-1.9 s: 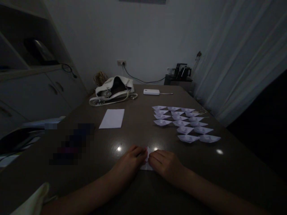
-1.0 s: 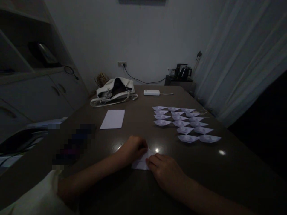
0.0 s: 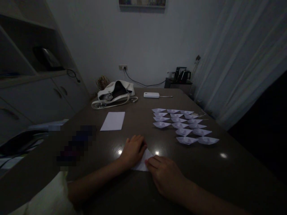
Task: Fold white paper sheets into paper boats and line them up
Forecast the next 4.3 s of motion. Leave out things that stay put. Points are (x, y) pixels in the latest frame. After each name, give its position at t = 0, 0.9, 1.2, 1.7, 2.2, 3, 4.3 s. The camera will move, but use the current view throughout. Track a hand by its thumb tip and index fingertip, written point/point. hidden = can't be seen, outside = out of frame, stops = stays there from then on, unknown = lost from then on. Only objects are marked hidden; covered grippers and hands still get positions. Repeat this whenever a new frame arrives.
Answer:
left hand: (145, 147)/(145, 147) (140, 154)/(145, 149) (133, 161)/(135, 160) (139, 169)/(143, 167) (139, 169)/(143, 168) (140, 164)/(142, 166) (141, 169)/(147, 167)
right hand: (152, 174)/(146, 170) (152, 172)/(145, 167) (152, 172)/(146, 168) (154, 172)/(147, 167) (154, 171)/(147, 167) (156, 174)/(148, 165) (162, 171)/(149, 165)

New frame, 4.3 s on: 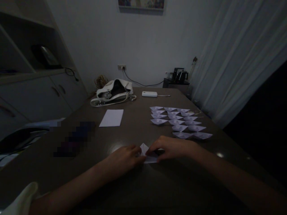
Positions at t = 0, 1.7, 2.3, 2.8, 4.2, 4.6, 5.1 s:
right hand: (158, 163)/(147, 158) (148, 161)/(145, 156) (149, 151)/(147, 150) (150, 152)/(146, 154) (153, 154)/(151, 158) (151, 159)/(152, 162) (151, 153)/(148, 150)

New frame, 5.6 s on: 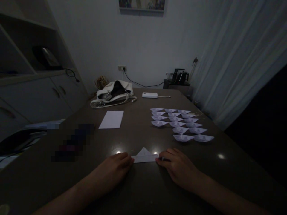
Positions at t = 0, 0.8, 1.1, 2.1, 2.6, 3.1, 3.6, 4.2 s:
partly folded white paper boat: (144, 156) (147, 149) (147, 144) (151, 149) (145, 138) (148, 143) (147, 141) (146, 142)
left hand: (130, 167)/(135, 164) (145, 155)/(146, 155) (147, 147)/(149, 143) (147, 153)/(151, 143) (145, 141)/(144, 144) (149, 149)/(150, 148) (147, 147)/(148, 146) (140, 148)/(146, 139)
right hand: (165, 163)/(155, 161) (154, 158)/(157, 162) (145, 144)/(145, 144) (146, 148)/(148, 138) (152, 138)/(152, 134) (153, 143)/(149, 141) (155, 139)/(149, 135) (148, 150)/(147, 133)

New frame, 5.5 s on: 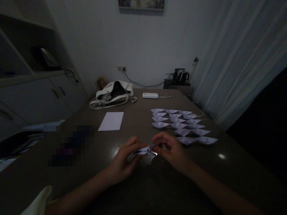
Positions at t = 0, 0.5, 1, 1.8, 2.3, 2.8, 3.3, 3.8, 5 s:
partly folded white paper boat: (146, 150) (144, 150) (150, 153) (146, 147) (147, 155) (144, 150) (146, 155) (145, 164) (144, 162)
left hand: (143, 153)/(149, 152) (146, 153)/(146, 150) (148, 150)/(144, 155) (146, 145)/(138, 152) (149, 148)/(147, 154) (145, 145)/(138, 150) (142, 156)/(144, 159) (139, 169)/(140, 170) (138, 158)/(139, 160)
right hand: (151, 149)/(152, 142) (148, 153)/(146, 147) (151, 146)/(148, 147) (149, 146)/(149, 148) (149, 151)/(151, 155) (142, 158)/(144, 162) (149, 160)/(147, 157) (150, 169)/(150, 167) (149, 157)/(150, 158)

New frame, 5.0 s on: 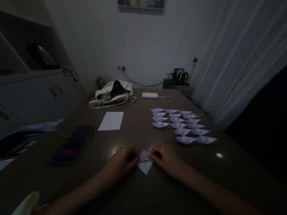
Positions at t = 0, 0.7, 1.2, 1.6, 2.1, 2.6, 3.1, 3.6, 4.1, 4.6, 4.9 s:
left hand: (139, 158)/(140, 160) (136, 158)/(135, 159) (134, 160)/(134, 163) (135, 161)/(134, 160) (142, 155)/(139, 154) (141, 156)/(139, 154) (146, 161)/(144, 155) (140, 166)/(144, 168) (141, 160)/(141, 164) (141, 160)/(140, 160) (142, 165)/(142, 166)
right hand: (149, 156)/(151, 158) (149, 156)/(151, 156) (149, 155)/(151, 156) (149, 156)/(151, 157) (150, 156)/(152, 154) (154, 159)/(153, 155) (149, 165)/(149, 157) (153, 166)/(150, 168) (149, 159)/(149, 157) (150, 158)/(150, 158) (151, 165)/(152, 166)

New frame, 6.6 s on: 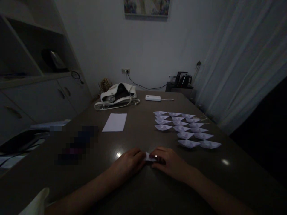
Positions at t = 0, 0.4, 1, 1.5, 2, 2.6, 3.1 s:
left hand: (143, 161)/(146, 159) (149, 158)/(151, 156) (153, 157)/(149, 162) (154, 158)/(148, 164) (150, 154)/(144, 171) (148, 152)/(146, 171) (151, 156)/(151, 148)
right hand: (152, 167)/(150, 160) (151, 150)/(149, 151) (151, 149)/(151, 153) (149, 152)/(152, 157) (150, 150)/(154, 159) (147, 162)/(152, 171) (148, 153)/(152, 153)

